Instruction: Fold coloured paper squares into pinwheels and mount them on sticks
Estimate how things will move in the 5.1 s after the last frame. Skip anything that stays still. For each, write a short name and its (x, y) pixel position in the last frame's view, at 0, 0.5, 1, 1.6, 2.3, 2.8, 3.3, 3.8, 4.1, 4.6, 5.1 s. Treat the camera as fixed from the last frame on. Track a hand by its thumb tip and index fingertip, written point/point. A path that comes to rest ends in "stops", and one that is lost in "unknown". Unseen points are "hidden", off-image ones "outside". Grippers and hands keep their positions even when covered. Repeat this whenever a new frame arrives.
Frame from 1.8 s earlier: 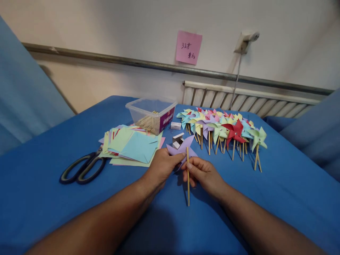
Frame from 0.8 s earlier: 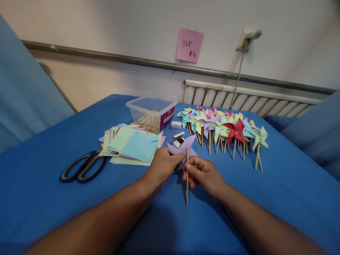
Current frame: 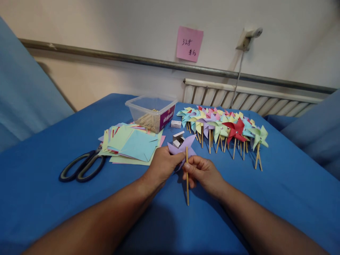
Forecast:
purple paper pinwheel on a stick: (184, 151) (184, 151) (184, 150) (184, 151) (184, 150) (187, 148) (187, 147) (184, 146) (189, 151) (193, 154) (193, 154)
left hand: (187, 153)/(183, 159) (187, 154)/(184, 158) (187, 154)/(184, 160) (186, 154)/(183, 161) (186, 154)/(182, 160) (188, 155)/(185, 159) (188, 155)/(186, 160) (189, 151)/(186, 151) (194, 157)/(190, 157) (197, 169)/(195, 165) (196, 173)/(197, 167)
right hand: (183, 164)/(186, 171) (185, 162)/(184, 169) (185, 163)/(184, 170) (184, 163)/(185, 171) (182, 162)/(184, 172) (184, 161)/(183, 170) (182, 161)/(184, 172) (199, 149)/(201, 147) (196, 149)/(194, 151) (196, 149)/(197, 154) (196, 150)/(197, 154)

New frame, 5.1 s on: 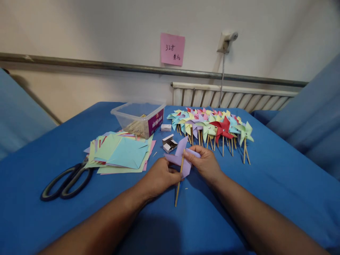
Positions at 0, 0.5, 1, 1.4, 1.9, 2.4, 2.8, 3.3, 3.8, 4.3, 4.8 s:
purple paper pinwheel on a stick: (182, 157) (184, 154) (181, 157) (181, 159) (181, 158) (166, 145) (170, 138) (174, 139) stops
left hand: (185, 176)/(186, 170) (183, 175)/(182, 167) (184, 162)/(182, 162) (185, 163)/(179, 164) (184, 162)/(180, 163) (169, 147)/(166, 154) (173, 149)/(169, 147) (171, 148)/(168, 142) (165, 143)/(169, 145) (165, 142)/(167, 149) (168, 144)/(170, 150)
right hand: (183, 153)/(186, 156) (187, 150)/(190, 154) (182, 156)/(186, 160) (182, 157)/(185, 161) (182, 157)/(185, 161) (174, 163)/(176, 160) (169, 168)/(175, 170) (172, 163)/(172, 170) (172, 164)/(171, 170) (173, 166)/(172, 172) (171, 167)/(172, 173)

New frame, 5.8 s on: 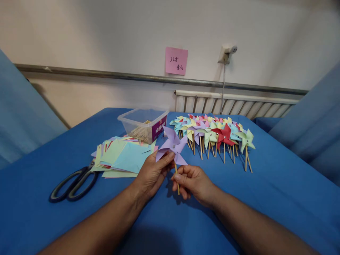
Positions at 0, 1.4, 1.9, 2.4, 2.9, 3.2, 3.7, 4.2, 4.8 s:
right hand: (173, 175)/(173, 181) (172, 173)/(177, 178) (172, 173)/(176, 178) (172, 173)/(176, 178) (173, 172)/(177, 178) (173, 173)/(176, 178) (174, 172)/(177, 176) (175, 170)/(179, 175) (175, 170)/(179, 174)

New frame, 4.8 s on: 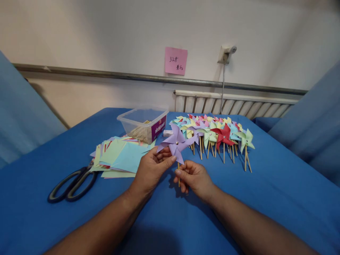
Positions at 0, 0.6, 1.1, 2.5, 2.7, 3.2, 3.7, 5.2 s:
purple paper pinwheel on a stick: (177, 144) (175, 146) (169, 149) (178, 144) (177, 146) (180, 151) (184, 154) (183, 154)
left hand: (177, 157)/(170, 150) (177, 157)/(171, 151) (159, 144)/(162, 143) (179, 158)/(175, 155) (180, 158)/(177, 158) (181, 161)/(181, 160) (186, 165)/(186, 164) (185, 165)/(185, 162)
right hand: (174, 170)/(179, 174) (173, 172)/(176, 178) (171, 174)/(176, 179) (173, 171)/(177, 176) (171, 174)/(176, 179) (183, 163)/(188, 153) (184, 162)/(186, 161) (184, 162)/(192, 153)

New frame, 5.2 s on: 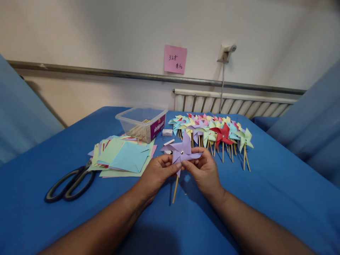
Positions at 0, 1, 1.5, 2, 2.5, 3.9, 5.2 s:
purple paper pinwheel on a stick: (182, 153) (180, 151) (185, 155) (186, 158) (182, 153) (176, 141) (186, 132)
left hand: (184, 164)/(184, 162) (182, 162)/(181, 162) (184, 166)/(183, 167) (184, 168)/(183, 171) (182, 163)/(182, 164) (172, 150)/(173, 153) (180, 160)/(179, 160)
right hand: (183, 161)/(191, 153) (184, 160)/(191, 149) (198, 150)/(194, 153) (193, 155)/(187, 156) (197, 150)/(188, 155) (173, 169)/(177, 173) (190, 151)/(192, 155)

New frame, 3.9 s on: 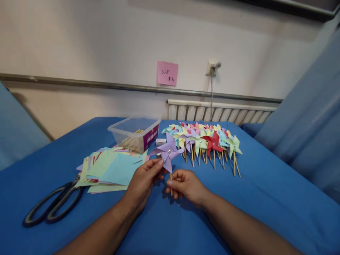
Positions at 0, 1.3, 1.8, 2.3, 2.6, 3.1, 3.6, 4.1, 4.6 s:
purple paper pinwheel on a stick: (169, 152) (180, 141) (220, 137) (230, 142) (224, 140) stops
light green paper pinwheel on a stick: (234, 146) (234, 146) (234, 146) (234, 146) (234, 146) (234, 146) (238, 147) (241, 142) (237, 141)
left hand: (165, 162)/(166, 164) (174, 171)/(173, 170) (173, 169)/(172, 169) (173, 171)/(172, 170) (175, 174)/(173, 173) (175, 175)/(174, 175) (176, 176)/(175, 176) stops
right hand: (166, 181)/(171, 184) (184, 161)/(186, 165) (220, 156)/(219, 163) (223, 158)/(223, 160) (220, 157)/(220, 161) (226, 157)/(224, 162) (233, 158)/(235, 163) (240, 156)/(239, 162) (241, 155)/(241, 160)

